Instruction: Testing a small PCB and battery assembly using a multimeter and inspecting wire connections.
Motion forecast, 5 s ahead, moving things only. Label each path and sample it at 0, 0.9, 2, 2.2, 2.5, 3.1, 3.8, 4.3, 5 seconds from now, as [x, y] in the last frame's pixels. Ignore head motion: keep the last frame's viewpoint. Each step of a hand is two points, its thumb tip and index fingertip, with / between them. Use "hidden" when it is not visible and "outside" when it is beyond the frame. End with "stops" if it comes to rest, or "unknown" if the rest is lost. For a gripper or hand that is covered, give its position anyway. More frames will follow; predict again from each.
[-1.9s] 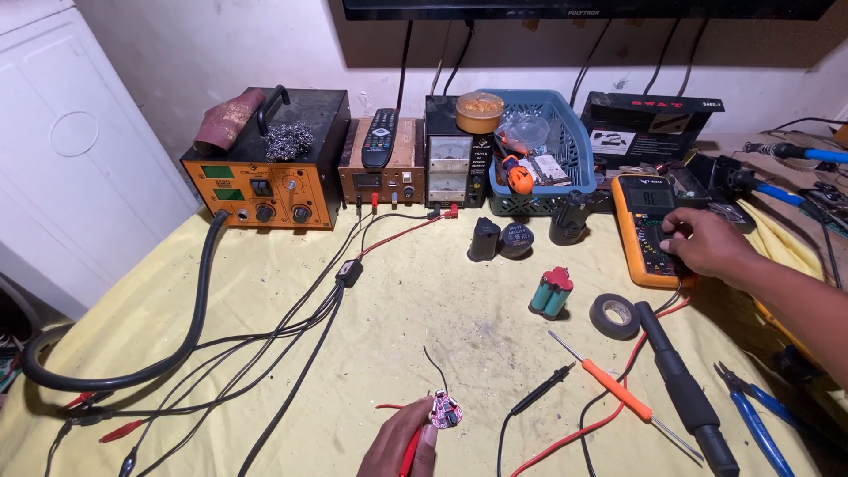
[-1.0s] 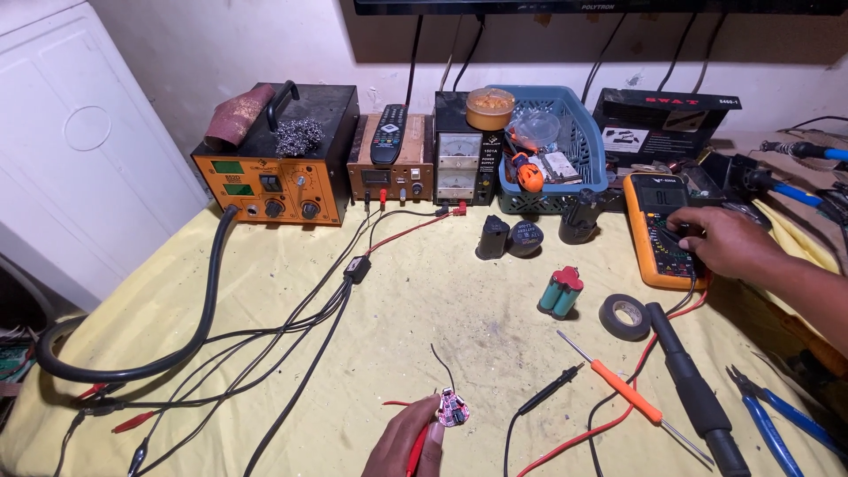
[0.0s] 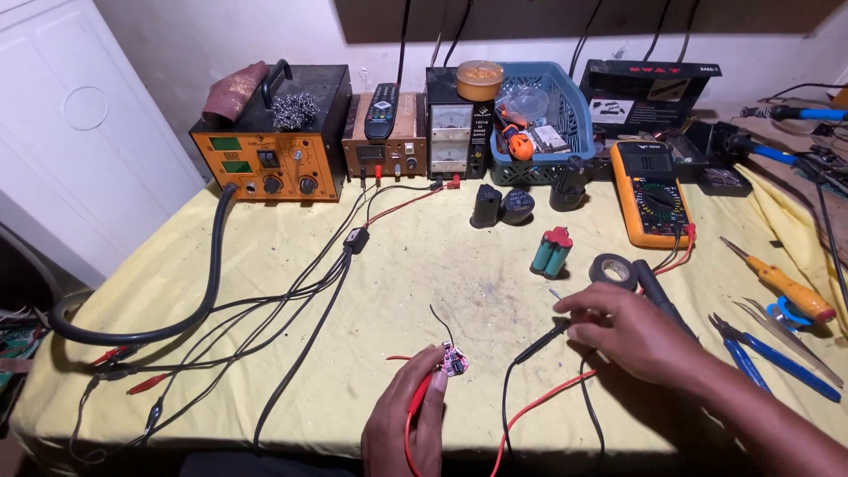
small circuit board with wires: [453, 360] [451, 378] [459, 389] [459, 388] [458, 381] [458, 379] stops
red multimeter probe: [420, 394] [411, 391] [421, 395] [431, 402] [441, 412] stops
black multimeter probe: [542, 342] [552, 337] [504, 361] [503, 370] [500, 369] [499, 368] [495, 370] [491, 364] [494, 370]
left hand: [439, 379]/[447, 353] [434, 378]/[449, 361] [443, 386]/[456, 371] [449, 397]/[458, 373] [451, 403]/[460, 372] [452, 402]/[458, 368] [450, 403]/[458, 367] stops
right hand: [569, 329]/[552, 313] [566, 342]/[556, 337] [489, 355]/[479, 361] [481, 360]/[474, 369] [480, 361]/[472, 371] [477, 361]/[467, 371] [471, 364]/[465, 375] stops

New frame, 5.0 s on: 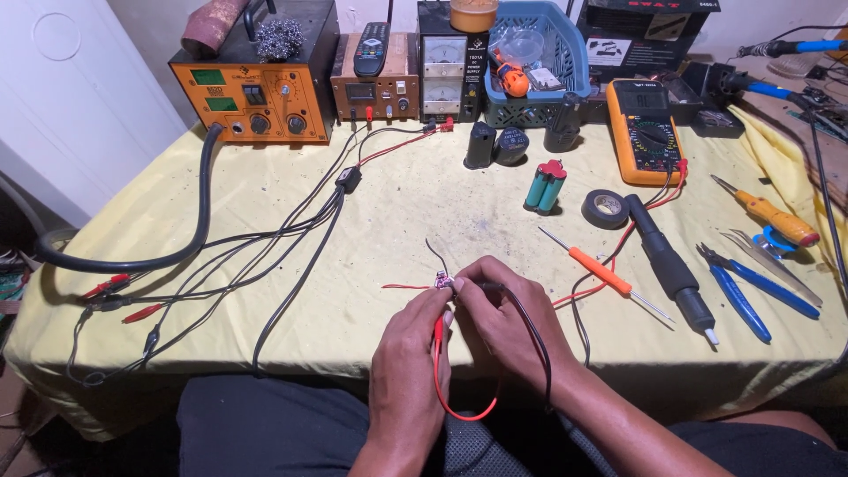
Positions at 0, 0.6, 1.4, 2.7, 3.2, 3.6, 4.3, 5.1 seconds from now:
red multimeter probe: [439, 329] [438, 329] [439, 332] [424, 317] [448, 316] [477, 320] [502, 329] [529, 298]
black multimeter probe: [485, 286] [487, 285] [478, 299] [509, 299] [464, 314] [504, 345] [489, 359] [482, 338]
left hand: [440, 324]/[448, 284] [440, 322]/[449, 285] [438, 325]/[447, 284] [439, 307]/[443, 282] [455, 319]/[460, 274] [467, 327]/[480, 275] [463, 346]/[489, 319] [462, 330]/[474, 314]
right hand: [458, 281]/[455, 294] [463, 281]/[458, 294] [453, 296]/[452, 303] [480, 282]/[466, 270] [489, 316]/[444, 282] [473, 307]/[450, 300] [490, 327]/[472, 334] [523, 287]/[519, 309]

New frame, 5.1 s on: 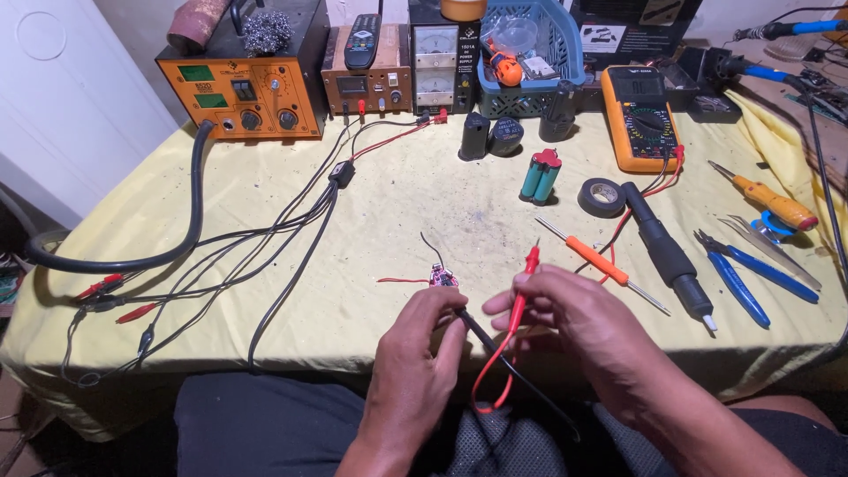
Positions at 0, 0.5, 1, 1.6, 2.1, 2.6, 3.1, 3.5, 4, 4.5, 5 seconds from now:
red multimeter probe: [522, 289] [539, 279] [507, 254] [483, 282] stops
black multimeter probe: [476, 330] [400, 302] [392, 308] [421, 325] stops
left hand: [456, 323]/[468, 306] [425, 290]/[429, 278] [420, 291]/[428, 283] [439, 308]/[447, 286] stops
right hand: [516, 278]/[513, 300] [532, 265]/[510, 245] [493, 246]/[469, 247] [468, 278]/[450, 274] [465, 278]/[450, 274] [466, 276]/[448, 274] [462, 276]/[448, 276] [463, 277]/[446, 277] stops

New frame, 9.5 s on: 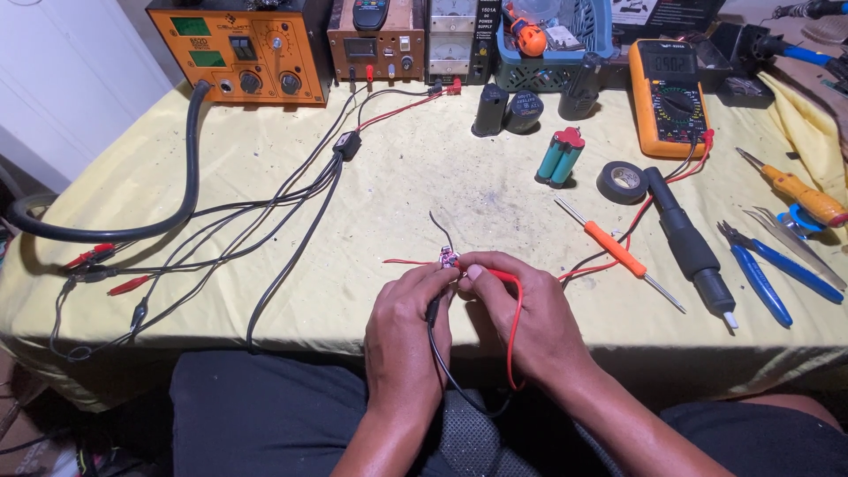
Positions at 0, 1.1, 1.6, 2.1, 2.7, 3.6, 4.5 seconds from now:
small circuit board with wires: [448, 258] [454, 264] [454, 264] [459, 267] [472, 262] [409, 235] [405, 253]
red multimeter probe: [493, 273] [585, 240] [540, 213] [512, 221] [514, 222] [508, 232] [511, 260]
black multimeter probe: [433, 310] [533, 267] [525, 221] [530, 243] [528, 255] [524, 261] [508, 267]
left hand: [450, 289]/[458, 268] [541, 347]/[502, 247] [455, 297]/[434, 254] [469, 280]/[441, 245] [480, 280]/[470, 236] [427, 246]/[404, 205] [422, 265]/[408, 229]
right hand: [471, 268]/[453, 267] [534, 246]/[543, 222] [531, 232]/[527, 195] [531, 238]/[527, 211] [526, 238]/[525, 213] [546, 226]/[538, 211] [527, 269]/[520, 260]

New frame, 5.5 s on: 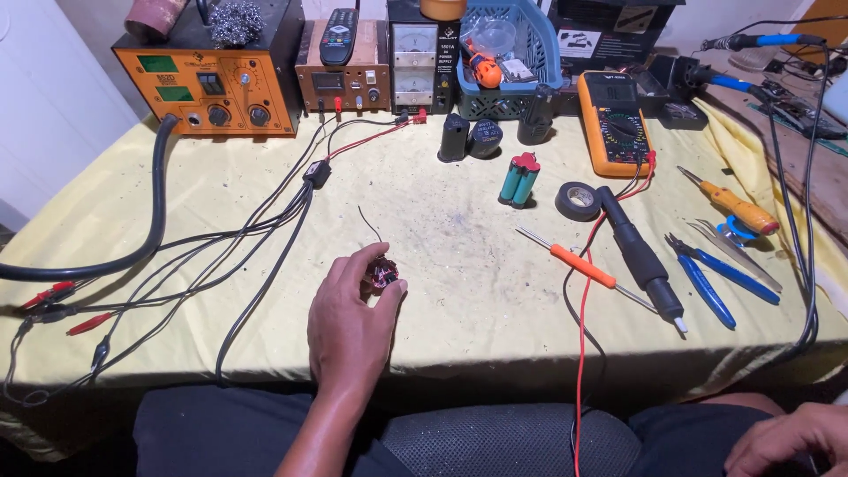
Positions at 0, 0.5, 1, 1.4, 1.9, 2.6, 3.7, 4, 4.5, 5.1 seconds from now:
small circuit board with wires: [380, 274] [422, 261] [476, 267] [493, 265] [547, 222] [526, 240] [519, 240] [519, 240] [557, 230] [586, 229]
red multimeter probe: [562, 381] [630, 464] [630, 464] [630, 464] [630, 464] [630, 464] hidden hidden hidden hidden
black power cable with alligator clips: [240, 240] [240, 240] [240, 240] [240, 240] [240, 240] [228, 249] [223, 212] [338, 278] [381, 282] [381, 282]
left hand: [399, 283]/[389, 251] [443, 271]/[419, 232] [482, 286]/[481, 236] [481, 292]/[487, 232] [484, 212]/[467, 199] [222, 266]/[212, 259] [189, 102]/[220, 106] [351, 279]/[342, 226] [398, 255]/[386, 220] [516, 210]/[490, 168]
right hand: outside [586, 369]/[567, 382] [486, 276]/[483, 263] [484, 284]/[489, 256] [537, 227]/[537, 224] [516, 248]/[522, 241] [511, 250]/[512, 248] [512, 250]/[514, 246] [557, 234]/[551, 231] [596, 230]/[574, 243]

